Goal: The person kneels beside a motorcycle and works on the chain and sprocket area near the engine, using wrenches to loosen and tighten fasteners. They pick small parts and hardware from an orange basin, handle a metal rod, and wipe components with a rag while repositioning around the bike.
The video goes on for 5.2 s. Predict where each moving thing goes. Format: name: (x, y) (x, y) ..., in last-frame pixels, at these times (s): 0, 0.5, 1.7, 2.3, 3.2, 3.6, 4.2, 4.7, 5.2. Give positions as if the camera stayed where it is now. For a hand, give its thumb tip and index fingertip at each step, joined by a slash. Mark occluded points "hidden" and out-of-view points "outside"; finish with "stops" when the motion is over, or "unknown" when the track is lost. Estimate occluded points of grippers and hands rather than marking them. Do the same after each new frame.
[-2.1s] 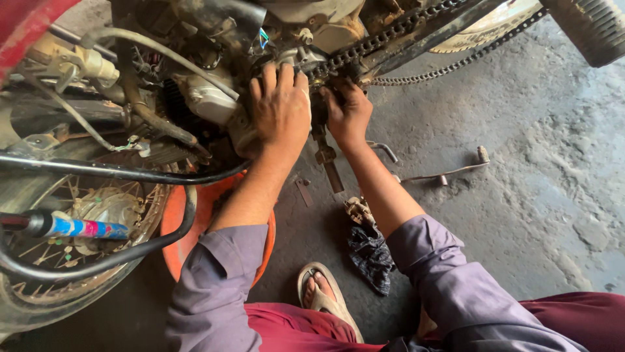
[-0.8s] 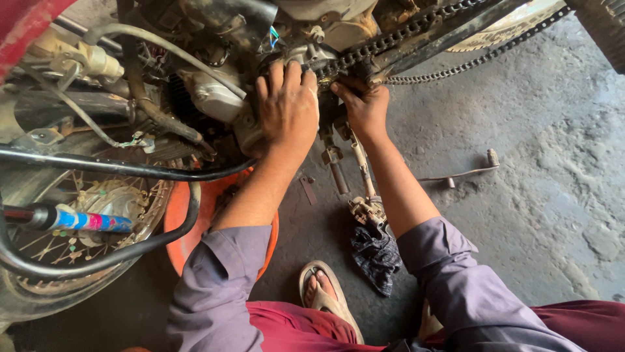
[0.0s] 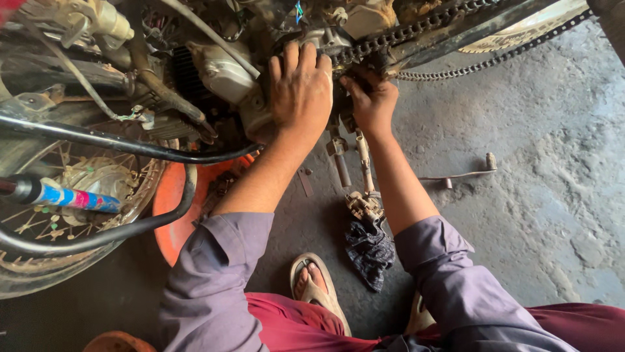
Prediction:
left hand: (325, 68)/(320, 67) (325, 68)/(321, 67) (330, 102)/(323, 92) (225, 227)/(233, 222) (260, 189)/(261, 190) (273, 210)/(278, 211) (278, 212)/(288, 210) (343, 279)/(352, 280) (316, 273)/(324, 271)
right hand: (345, 79)/(350, 70) (347, 78)/(350, 70) (373, 84)/(370, 72) (339, 243)/(336, 234) (343, 274)/(338, 264) (281, 223)/(280, 214) (353, 121)/(351, 110) (338, 79)/(341, 72) (342, 81)/(342, 73)

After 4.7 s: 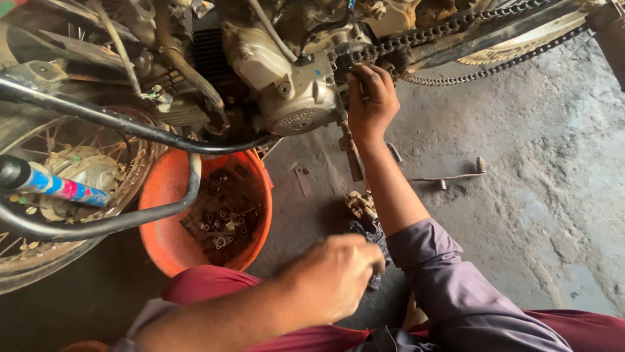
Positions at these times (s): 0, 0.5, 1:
left hand: (365, 265)/(373, 267) (328, 265)/(336, 263) (310, 265)/(316, 264)

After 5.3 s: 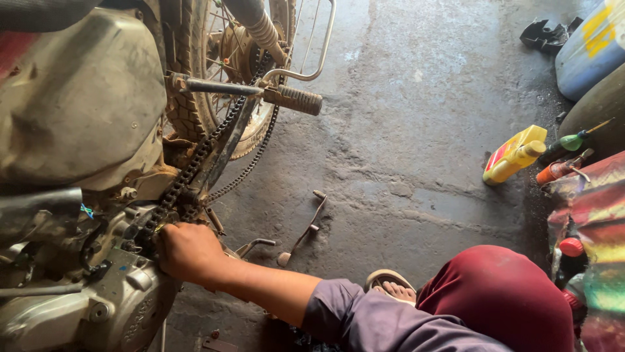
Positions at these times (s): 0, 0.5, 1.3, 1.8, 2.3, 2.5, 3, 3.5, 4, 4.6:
right hand: (147, 235)/(162, 242) (153, 233)/(165, 240) (170, 239)/(175, 225) (168, 217)/(181, 216) (202, 245)/(208, 260) (216, 326)/(215, 320) (201, 217)/(197, 216) (196, 208)/(189, 209) (187, 228)/(186, 220) (183, 230)/(180, 218)

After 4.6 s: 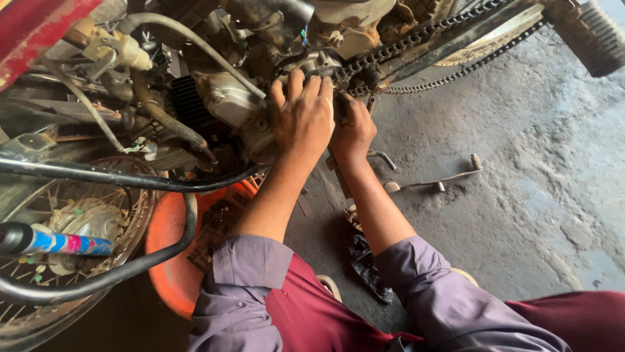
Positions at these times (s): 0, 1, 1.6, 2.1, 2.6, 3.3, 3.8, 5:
dark patterned rag: (366, 269) (366, 269) (366, 269) (366, 269) (366, 269) (366, 269) (376, 279) hidden
bright orange basin of small parts: (208, 246) (208, 246) (208, 246) (208, 246) (208, 246) (207, 242) (170, 280) (170, 279)
left hand: (326, 96)/(325, 78) (338, 98)/(324, 80) (336, 96)/(324, 82) (332, 98)/(325, 81) (335, 98)/(329, 81) (286, 232)/(285, 212) (248, 241)/(239, 230) (239, 172)/(240, 174)
right hand: (337, 105)/(342, 93) (336, 96)/(340, 96) (336, 94)/(337, 100) (334, 92)/(336, 98) (342, 87)/(337, 95) (330, 213)/(324, 209) (361, 254)/(358, 246) (390, 295)/(385, 287)

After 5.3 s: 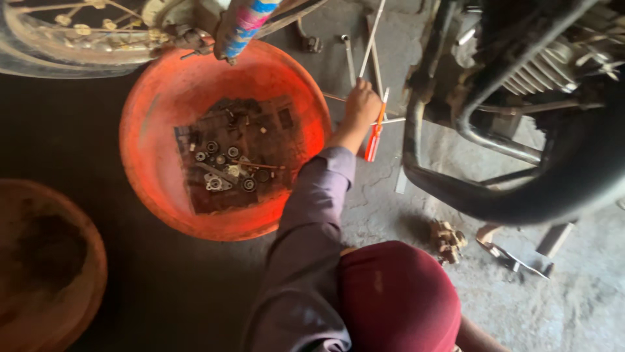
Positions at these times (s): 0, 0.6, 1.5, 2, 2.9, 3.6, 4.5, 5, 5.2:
T-handle socket wrench: (369, 51) (358, 177) (617, 349) (588, 294) (604, 284) (600, 282) (602, 280) (598, 271) (583, 269)
left hand: (382, 91)/(376, 90) (371, 143)/(368, 144) outside outside/(619, 282) outside (618, 317)/outside (618, 327)/outside outside outside
right hand: (412, 313)/(408, 294) (469, 324)/(462, 296) outside (556, 346)/(590, 337) (582, 347)/(611, 337) outside (557, 335)/(575, 335) outside outside/(556, 335)

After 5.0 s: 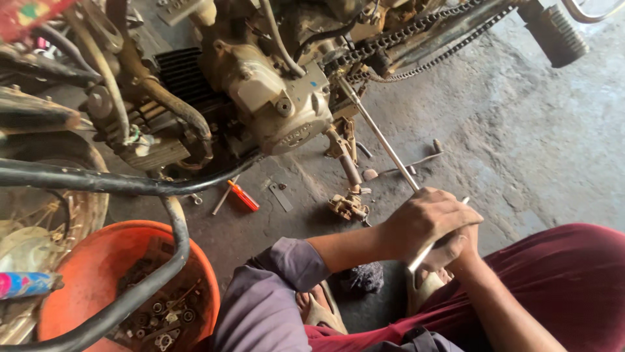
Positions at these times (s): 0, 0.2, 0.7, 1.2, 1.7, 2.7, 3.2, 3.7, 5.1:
left hand: (461, 241)/(477, 218) (456, 238)/(474, 218) (454, 243)/(468, 218) (405, 144)/(412, 135) (401, 135)/(400, 129) (417, 168)/(426, 160) (417, 147)/(424, 139) (408, 145)/(418, 136) (448, 263)/(464, 226)
right hand: (464, 216)/(458, 193) (451, 216)/(439, 202) (441, 213)/(429, 203) (422, 219)/(429, 210) (423, 209)/(426, 196) (419, 235)/(429, 211) (422, 222)/(419, 206) (418, 224)/(422, 205) (420, 237)/(421, 229)

